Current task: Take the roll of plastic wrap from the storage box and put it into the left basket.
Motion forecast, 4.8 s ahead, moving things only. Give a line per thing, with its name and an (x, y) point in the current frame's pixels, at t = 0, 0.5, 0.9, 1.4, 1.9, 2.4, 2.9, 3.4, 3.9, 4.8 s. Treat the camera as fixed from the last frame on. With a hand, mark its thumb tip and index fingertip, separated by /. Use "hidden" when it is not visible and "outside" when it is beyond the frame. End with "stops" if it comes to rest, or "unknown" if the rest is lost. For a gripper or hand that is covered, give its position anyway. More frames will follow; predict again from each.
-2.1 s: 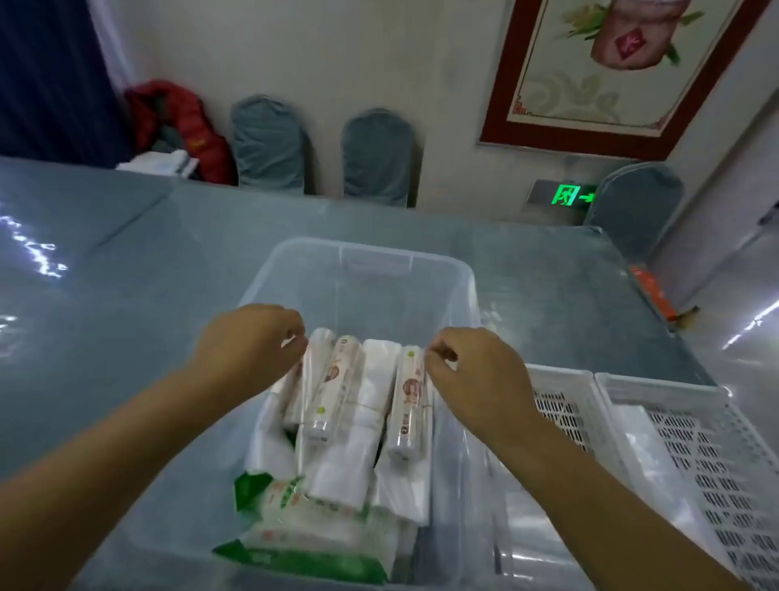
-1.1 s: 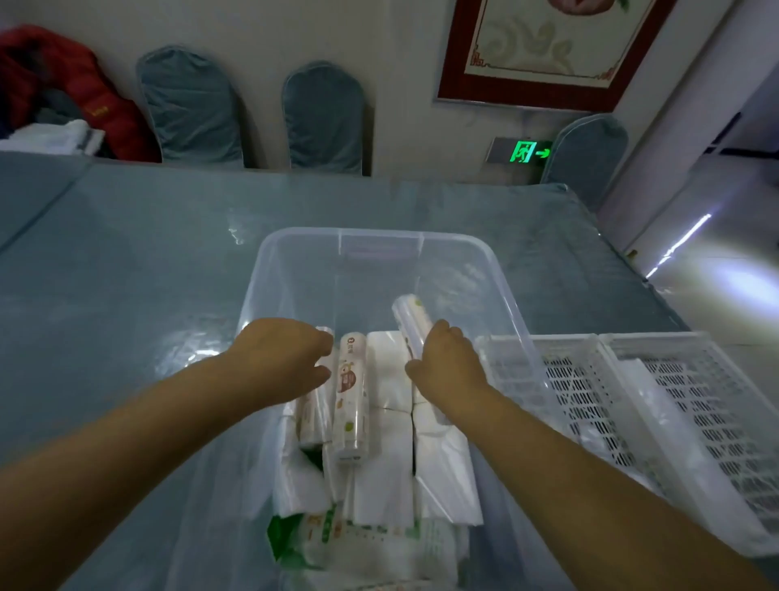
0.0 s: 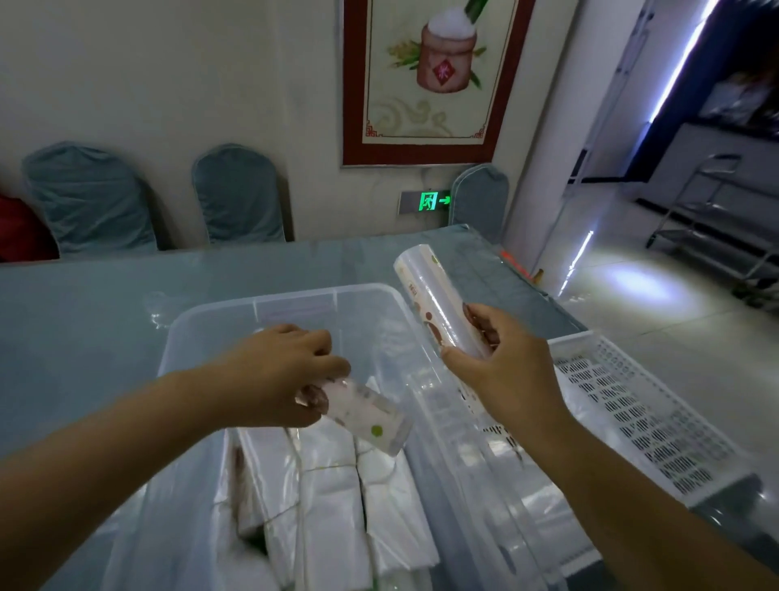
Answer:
plastic wrap roll with printed label: (443, 307) (563, 355) (589, 358) (488, 367) (458, 376) (466, 374) stops
plastic wrap roll with printed label: (347, 405) (496, 332) (535, 316) (513, 408) (493, 406) (486, 398) stops
plain white plastic roll: hidden (560, 534) (560, 534) (560, 534) (560, 534) (560, 534) (560, 534) (553, 503) (535, 510) (487, 423)
loose clear disposable gloves: hidden (523, 482) (523, 482) (523, 482) (523, 482) (523, 482) (530, 474) (522, 468) (503, 435) (554, 500)
left hand: (323, 411)/(351, 375) (501, 357)/(478, 317) (544, 346)/(516, 315) (502, 421)/(490, 394) (493, 416)/(480, 395) (482, 408)/(470, 385) (561, 488)/(534, 455) (540, 478)/(528, 479) (496, 426)/(489, 427) (553, 509)/(540, 509)
right hand: (439, 349)/(461, 304) (557, 378)/(565, 344) (600, 385)/(595, 353) (516, 382)/(503, 361) (485, 385)/(475, 370) (505, 370)/(494, 366) (560, 442)/(549, 438) (618, 502)/(609, 485) (590, 498)/(567, 467) (530, 430)/(524, 402)

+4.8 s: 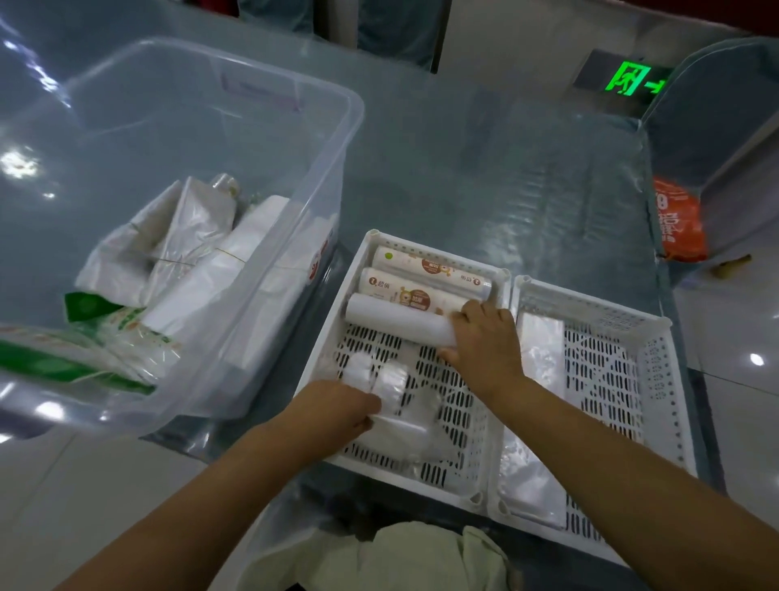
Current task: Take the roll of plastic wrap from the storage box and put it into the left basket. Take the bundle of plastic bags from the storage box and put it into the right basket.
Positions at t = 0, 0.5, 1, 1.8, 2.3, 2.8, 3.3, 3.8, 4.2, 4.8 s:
loose clear disposable gloves: (396, 420) (404, 419) (383, 402) stops
large rubber-banded bundle of white bags: (219, 266) (219, 266) (219, 266) (204, 258) (215, 264) (158, 222) (45, 43) (104, 68) (118, 72) (105, 2)
large rubber-banded bundle of white bags: (278, 292) (278, 292) (278, 292) (278, 292) (278, 292) (278, 292) (278, 292) (272, 273) (265, 265) (191, 30)
left hand: (375, 421)/(372, 415) (385, 412)/(401, 366) (145, 214)/(169, 178) (1, 200)/(12, 186) (10, 198)/(28, 187) outside/(22, 183) (53, 84)/(69, 69) (108, 92)/(87, 81) (114, 89)/(99, 83) (97, 30)/outside
right hand: (441, 354)/(459, 326) (435, 346)/(454, 317) (257, 146)/(262, 112) (170, 249)/(228, 227) (210, 260)/(261, 240) (145, 204)/(190, 204) (171, 72)/(167, 100) (229, 288)/(284, 265) (244, 255)/(258, 260) (182, 56)/(168, 16)

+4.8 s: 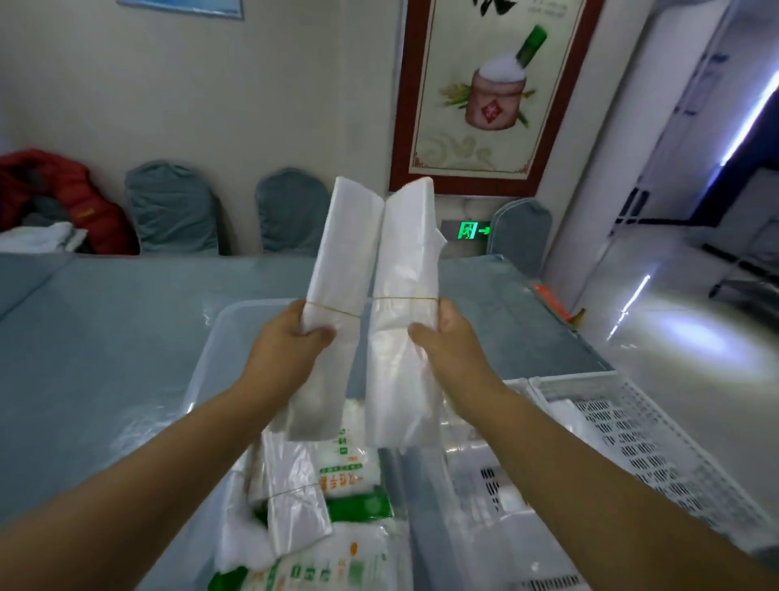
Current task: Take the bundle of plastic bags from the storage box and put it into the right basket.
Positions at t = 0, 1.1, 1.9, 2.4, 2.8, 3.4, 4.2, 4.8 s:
large rubber-banded bundle of white bags: (333, 310) (672, 410) (672, 444) (667, 449) (661, 446) (652, 433) (652, 433) hidden
large rubber-banded bundle of white bags: (405, 311) (736, 393) (743, 409) (748, 409) (752, 406) (776, 373) stops
flat folded stack of white bags: hidden (635, 456) (635, 456) (635, 456) (635, 456) (627, 461) (652, 456) (680, 441)
left hand: (330, 326)/(330, 307) (689, 418)/(659, 399) (690, 459)/(648, 426) (690, 466)/(649, 431) (725, 530)/(672, 460) (629, 499)/(640, 487) (635, 485)/(633, 485) (651, 443)/(644, 450)
right hand: (409, 326)/(407, 310) (672, 397)/(668, 368) (675, 438)/(666, 412) (680, 460)/(669, 429) (681, 473)/(672, 449) (641, 458)/(630, 459) (651, 456)/(666, 461) (671, 430)/(683, 428)

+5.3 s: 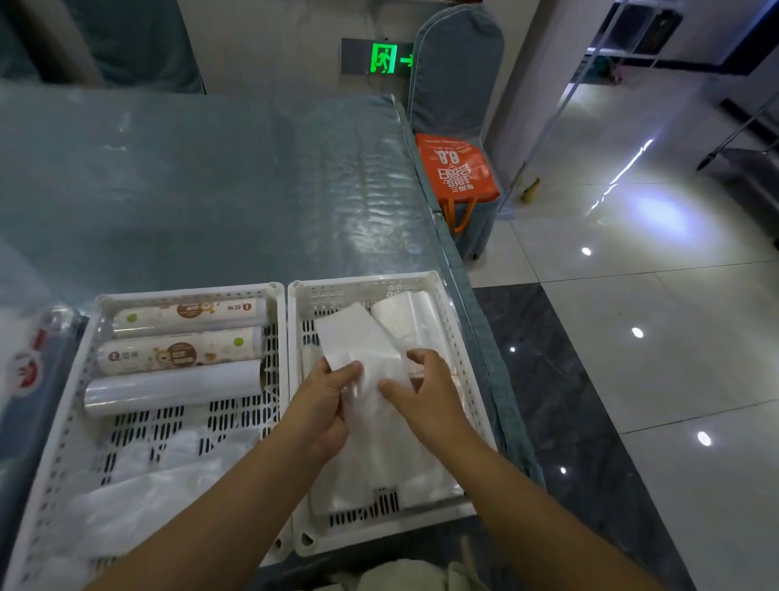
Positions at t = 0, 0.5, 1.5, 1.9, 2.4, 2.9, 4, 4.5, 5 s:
flat folded stack of white bags: (371, 396) (382, 406) (399, 401) (396, 404) (377, 394) stops
left hand: (364, 366)/(364, 349) (374, 397)/(372, 384) (412, 417)/(398, 375) (395, 428)/(399, 377) (355, 421)/(368, 395) outside outside outside outside
right hand: (378, 381)/(402, 353) (398, 383)/(430, 349) (427, 386)/(437, 367) (436, 378)/(445, 360) (395, 364)/(385, 359) (106, 317)/(93, 319) outside outside outside

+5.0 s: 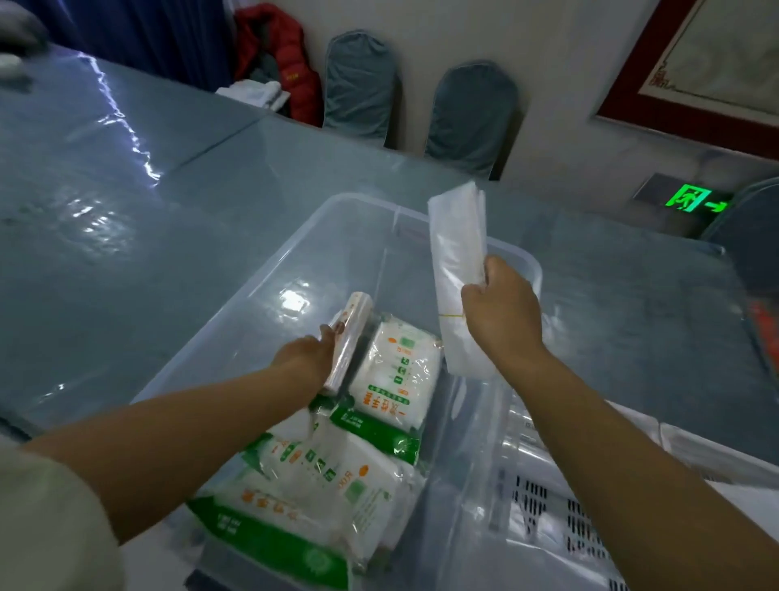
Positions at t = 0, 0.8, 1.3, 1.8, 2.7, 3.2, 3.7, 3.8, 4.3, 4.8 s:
small rubber-banded bundle of clear bags: (463, 283) (489, 309) (707, 417) outside outside outside outside outside outside outside
small rubber-banded bundle of clear bags: (298, 396) (422, 294) (655, 395) outside outside outside outside outside outside outside
left hand: (329, 361)/(318, 333) (437, 289)/(443, 274) (701, 373)/(688, 360) outside outside outside outside outside outside outside
right hand: (479, 289)/(478, 292) (502, 296)/(502, 282) (703, 395)/(707, 373) outside outside outside outside outside outside outside

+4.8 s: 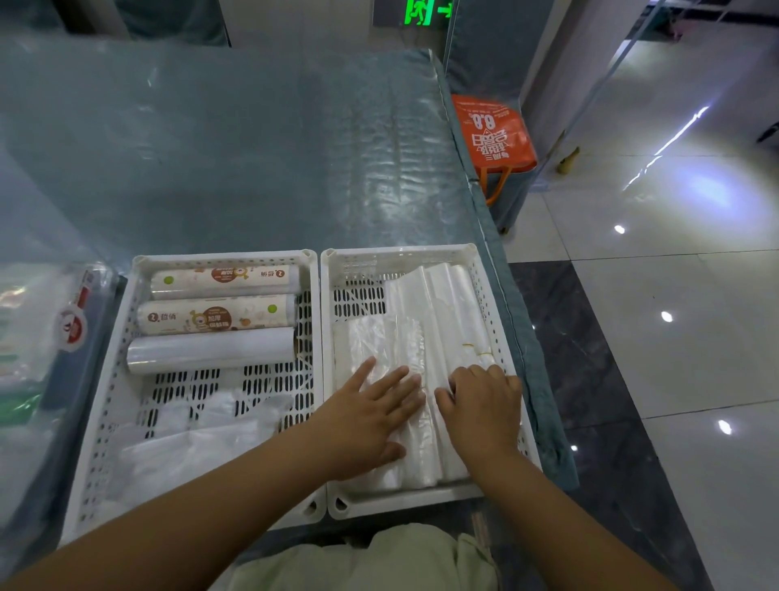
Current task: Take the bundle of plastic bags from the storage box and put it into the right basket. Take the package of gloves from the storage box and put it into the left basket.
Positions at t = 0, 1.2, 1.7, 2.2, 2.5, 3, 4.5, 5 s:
small rubber-banded bundle of clear bags: (392, 398) (374, 402) hidden hidden hidden hidden hidden hidden
green and white glove package: (27, 341) (27, 341) (27, 341) (27, 341) (27, 341) (20, 327) outside outside
left hand: (410, 444)/(427, 389) (356, 436)/(385, 399) outside outside outside outside outside outside
right hand: (445, 383)/(453, 397) (411, 395)/(423, 408) (11, 311)/(58, 322) outside outside outside outside outside

